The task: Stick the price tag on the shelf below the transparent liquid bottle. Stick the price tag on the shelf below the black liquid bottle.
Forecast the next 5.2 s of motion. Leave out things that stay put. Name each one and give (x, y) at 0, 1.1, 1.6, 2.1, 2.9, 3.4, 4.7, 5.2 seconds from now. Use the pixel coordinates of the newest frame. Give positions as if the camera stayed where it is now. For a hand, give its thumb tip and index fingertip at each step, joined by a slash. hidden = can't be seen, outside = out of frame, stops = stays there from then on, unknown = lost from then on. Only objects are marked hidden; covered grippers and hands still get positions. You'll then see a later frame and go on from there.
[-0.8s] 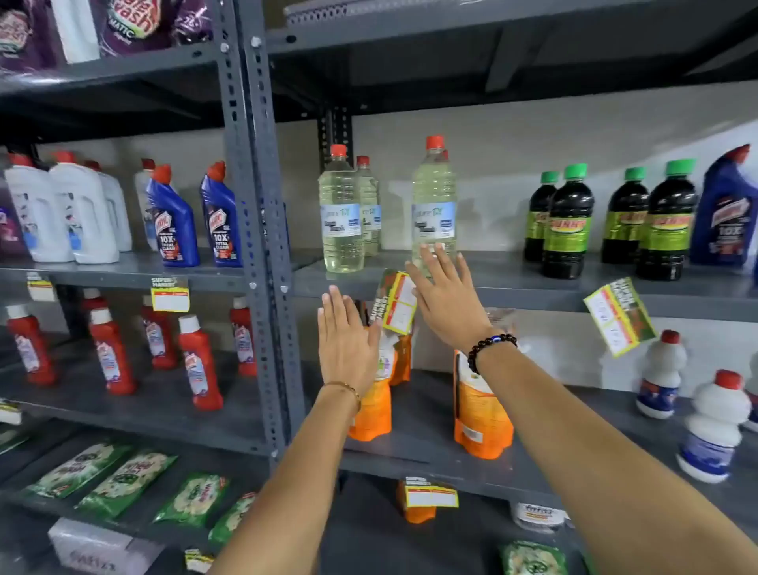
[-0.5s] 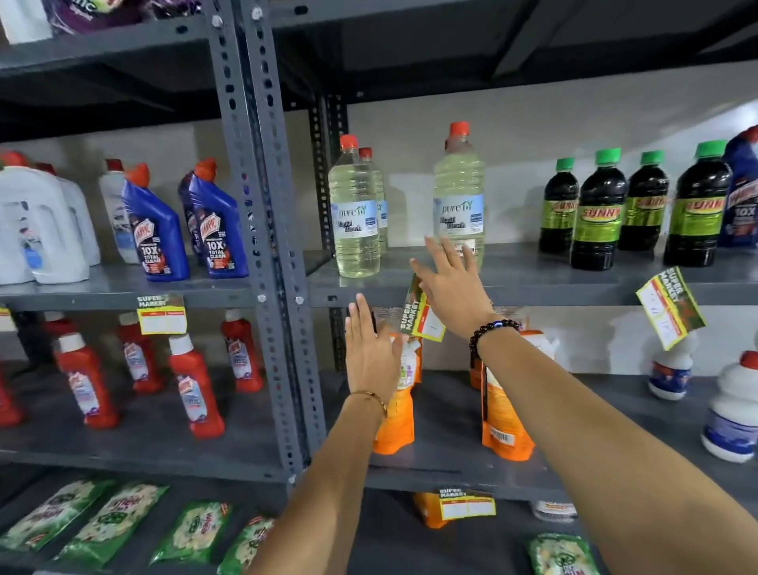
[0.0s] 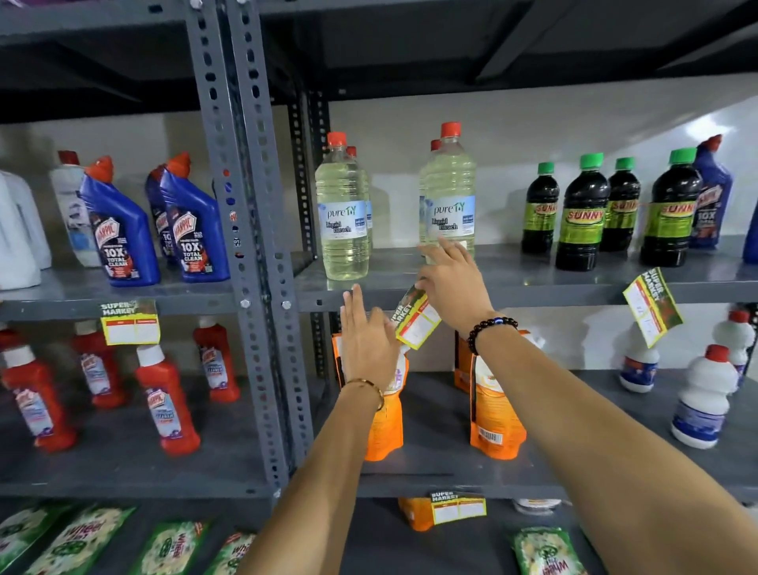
yellow supermarket price tag: (415, 318) (395, 314) (398, 315) (385, 312) (385, 312) (385, 312) (385, 312) hidden
yellow supermarket price tag: (653, 306) (653, 306) (653, 306) (653, 306) (652, 312) (669, 326) (680, 308) (676, 307)
left hand: (382, 317)/(383, 327) (370, 286)/(361, 285) (386, 289)/(359, 277) (477, 282)/(466, 251) (656, 277)/(645, 274) (638, 302)/(642, 311) (661, 282)/(630, 263) outside
right hand: (420, 277)/(418, 275) (421, 291)/(429, 293) (405, 287)/(432, 269) (534, 284)/(541, 269) (681, 317)/(677, 320) (709, 298)/(698, 302) (692, 282)/(707, 264) outside

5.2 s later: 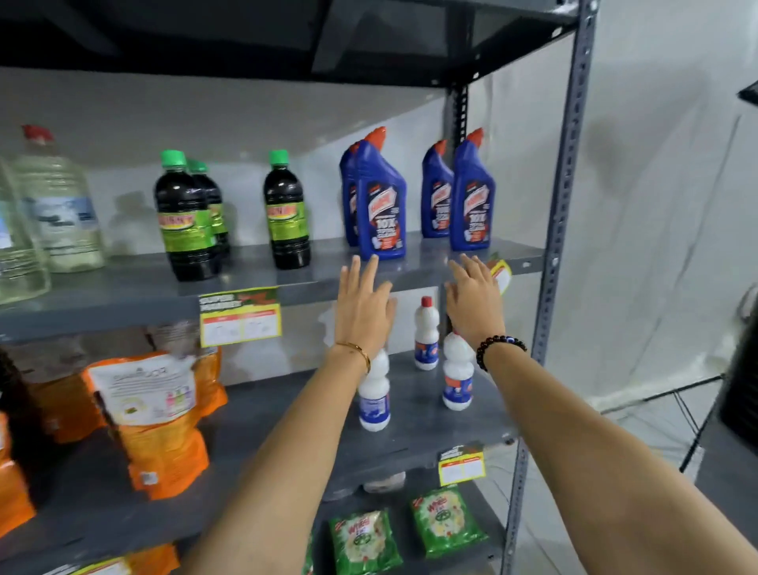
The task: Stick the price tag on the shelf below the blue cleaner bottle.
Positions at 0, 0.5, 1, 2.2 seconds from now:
yellow supermarket price tag: (500, 276) (478, 290) (468, 298) (453, 288)
left hand: (392, 295)/(387, 281) (460, 286)/(450, 286) (446, 283)/(441, 290) (445, 264)/(420, 252)
right hand: (452, 281)/(455, 259) (495, 258)/(487, 253) (495, 279)/(494, 284) (461, 262)/(485, 249)

